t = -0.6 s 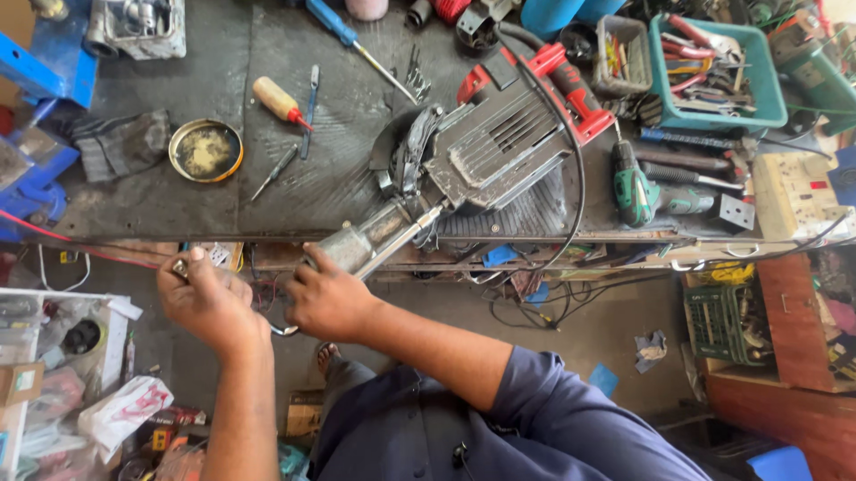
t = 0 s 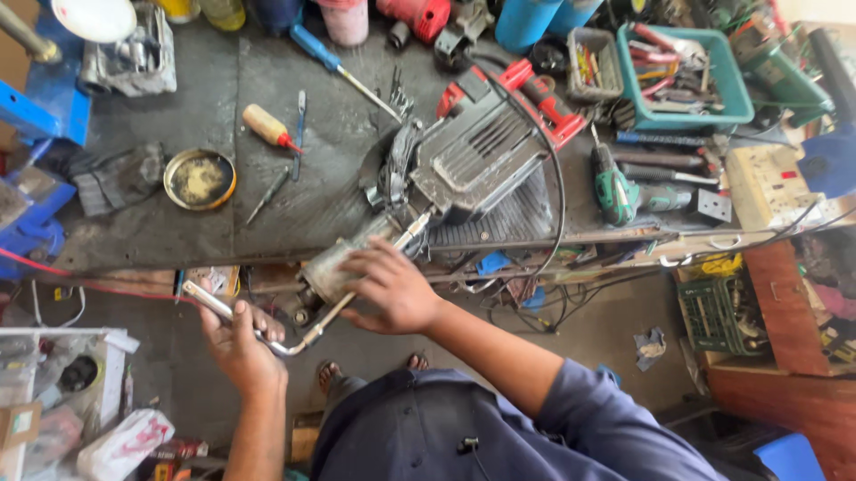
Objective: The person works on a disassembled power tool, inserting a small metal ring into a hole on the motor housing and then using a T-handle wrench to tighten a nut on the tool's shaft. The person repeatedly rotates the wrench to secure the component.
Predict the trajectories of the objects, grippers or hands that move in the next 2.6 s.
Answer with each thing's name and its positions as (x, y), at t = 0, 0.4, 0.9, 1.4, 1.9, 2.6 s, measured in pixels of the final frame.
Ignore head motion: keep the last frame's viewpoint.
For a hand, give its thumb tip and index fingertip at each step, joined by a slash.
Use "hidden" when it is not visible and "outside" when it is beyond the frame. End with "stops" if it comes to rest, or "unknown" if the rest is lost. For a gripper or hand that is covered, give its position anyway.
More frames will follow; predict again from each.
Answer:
L-shaped chrome socket wrench: (341, 303) (350, 300) (358, 296) (363, 302) (357, 307) (267, 310)
left hand: (246, 305)/(206, 279) (224, 276)/(241, 310) (252, 311)/(243, 339) (267, 305)/(288, 332) (279, 343)/(287, 339) (212, 366)/(258, 333)
right hand: (347, 314)/(342, 285) (376, 283)/(381, 278) (338, 284)/(334, 280) (369, 281)/(386, 290) (366, 283)/(375, 285) (309, 267)/(310, 256)

